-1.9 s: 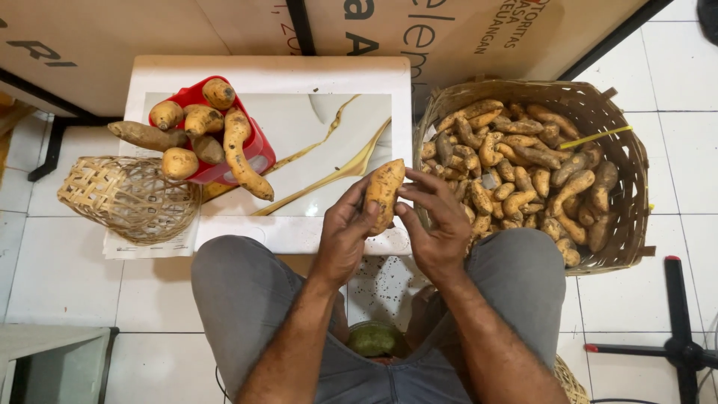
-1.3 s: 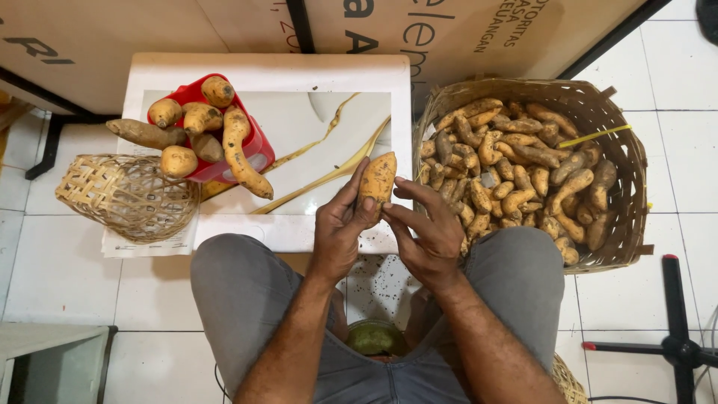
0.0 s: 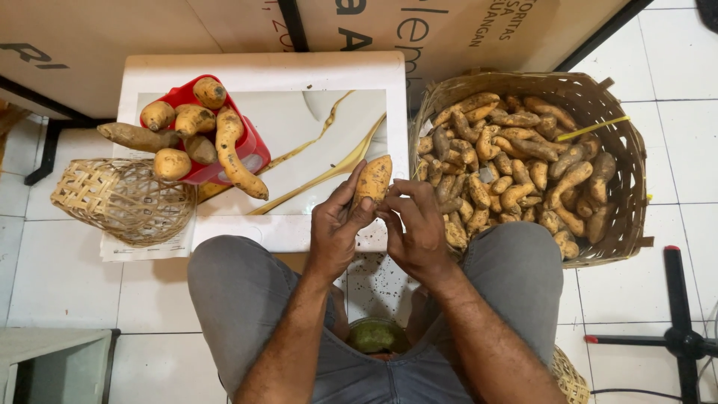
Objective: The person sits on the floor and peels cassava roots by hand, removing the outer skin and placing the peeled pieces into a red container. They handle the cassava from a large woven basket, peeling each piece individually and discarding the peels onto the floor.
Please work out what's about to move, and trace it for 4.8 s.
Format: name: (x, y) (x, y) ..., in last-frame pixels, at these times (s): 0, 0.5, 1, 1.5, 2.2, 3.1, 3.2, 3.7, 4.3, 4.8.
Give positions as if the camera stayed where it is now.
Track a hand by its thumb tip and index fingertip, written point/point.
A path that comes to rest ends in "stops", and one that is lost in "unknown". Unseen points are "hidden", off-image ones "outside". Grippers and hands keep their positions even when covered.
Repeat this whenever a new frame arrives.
short orange-tan cassava root: (371, 189) (370, 187) (370, 187) (370, 186) (370, 185) (369, 185) (369, 186) (372, 187) (399, 207) (367, 188)
left hand: (370, 201)/(361, 163) (370, 201)/(360, 162) (374, 202)/(358, 161) (369, 201)/(359, 163) (367, 202)/(354, 164) (366, 201)/(354, 163) (364, 200)/(354, 162) (374, 205)/(359, 161) (402, 225)/(398, 180) (368, 203)/(364, 180)
right hand: (380, 202)/(383, 208) (380, 206)/(382, 206) (379, 204)/(381, 207) (393, 199)/(392, 197) (380, 205)/(379, 205) (390, 197)/(391, 190) (382, 204)/(385, 197) (386, 204)/(396, 207) (420, 180)/(400, 173) (375, 212)/(386, 183)

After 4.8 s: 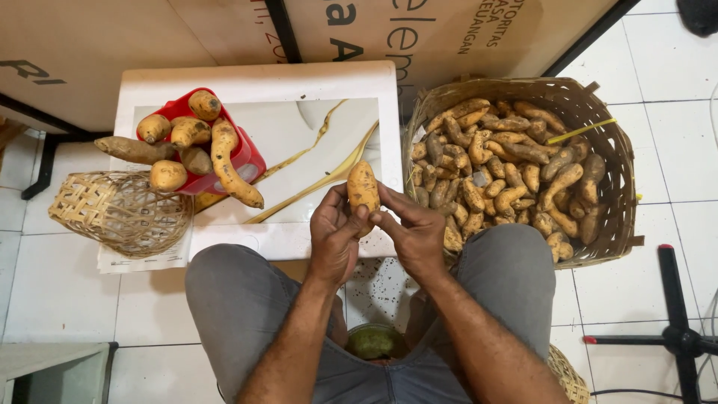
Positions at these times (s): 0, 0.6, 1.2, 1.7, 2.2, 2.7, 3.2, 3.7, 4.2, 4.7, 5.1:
short orange-tan cassava root: (362, 194) (363, 196) (377, 201) (370, 208) stops
left hand: (364, 210)/(359, 187) (371, 205)/(357, 177) (379, 214)/(371, 178) (383, 217)/(372, 181) stops
right hand: (370, 218)/(381, 189) (380, 210)/(383, 195) (406, 196)/(403, 176) (389, 204)/(390, 198) (388, 205)/(390, 200) (390, 202)/(394, 202) (387, 203)/(394, 203) (388, 205)/(391, 203) (391, 200)/(390, 204) (389, 206)/(391, 202) (393, 200)/(392, 203)

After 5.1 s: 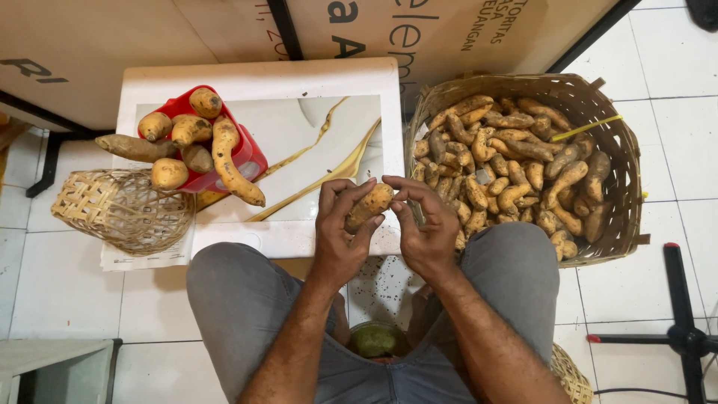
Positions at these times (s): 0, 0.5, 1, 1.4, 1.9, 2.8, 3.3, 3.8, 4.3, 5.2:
right hand: (393, 198)/(392, 200) (393, 200)/(398, 196) (398, 196)/(393, 200) (402, 195)/(396, 202) (386, 200)/(388, 197) (383, 204)/(388, 197) (394, 198)/(388, 204) (388, 201)/(395, 193) (392, 196)/(394, 194) (387, 202)/(398, 184)

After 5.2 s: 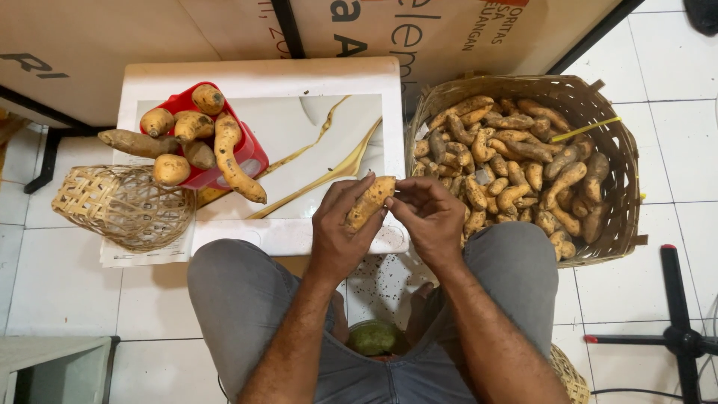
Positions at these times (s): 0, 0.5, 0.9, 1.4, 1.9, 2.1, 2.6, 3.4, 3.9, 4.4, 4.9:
right hand: (390, 201)/(401, 184) (391, 204)/(406, 185) (394, 205)/(406, 187) (396, 203)/(403, 185) (393, 205)/(403, 186) (392, 205)/(404, 188) (410, 194)/(409, 182) (391, 196)/(392, 202) (403, 196)/(402, 198) (389, 198)/(393, 195) (399, 197)/(396, 200)

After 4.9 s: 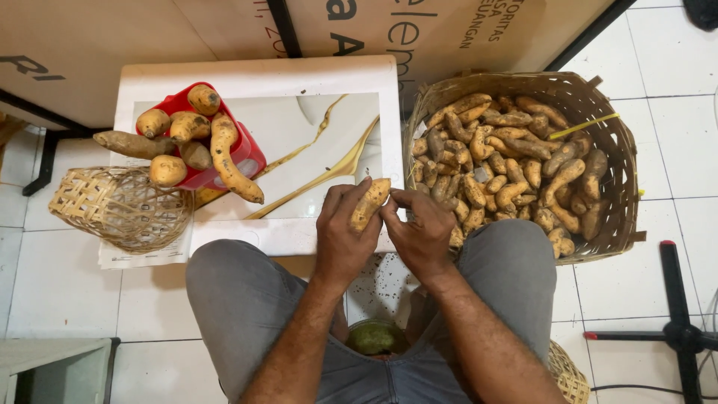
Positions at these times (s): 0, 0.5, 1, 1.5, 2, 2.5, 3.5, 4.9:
short orange-tan cassava root: (369, 204) (365, 201) (365, 203) (366, 205) (364, 203) (371, 198) (381, 192) (374, 194)
left hand: (377, 210)/(369, 181) (373, 207)/(363, 177) (373, 208)/(365, 177) (373, 210)/(367, 180) (372, 211)/(363, 179) (367, 204)/(369, 175) (370, 208)/(372, 175) (361, 199)/(345, 171)
right hand: (395, 196)/(392, 199) (382, 199)/(392, 191) (384, 200)/(392, 180) (381, 203)/(390, 185) (383, 202)/(391, 181) (405, 184)/(402, 174) (404, 192)/(407, 167) (397, 190)/(375, 169)

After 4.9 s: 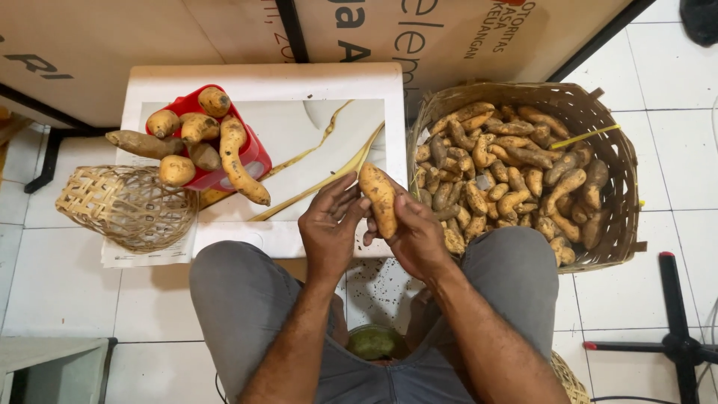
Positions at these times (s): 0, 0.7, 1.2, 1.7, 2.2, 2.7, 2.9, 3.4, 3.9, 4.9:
short orange-tan cassava root: (379, 199) (375, 206) (372, 204) (370, 204) (369, 207) (373, 208) (375, 206) (386, 188) (381, 203) (360, 216)
left hand: (367, 203)/(352, 175) (369, 210)/(349, 170) (378, 222)/(346, 173) (376, 225)/(345, 172) (375, 222)/(347, 169) (378, 222)/(361, 180) (376, 208)/(343, 167) (379, 208)/(370, 174) (387, 212)/(356, 160) (346, 189)/(351, 182)
right hand: (402, 195)/(380, 174) (400, 193)/(374, 181) (396, 193)/(373, 178) (391, 196)/(372, 179) (390, 195)/(370, 181) (396, 191)/(373, 183) (394, 192)/(368, 184) (401, 201)/(390, 172) (403, 191)/(377, 174) (389, 206)/(386, 217)

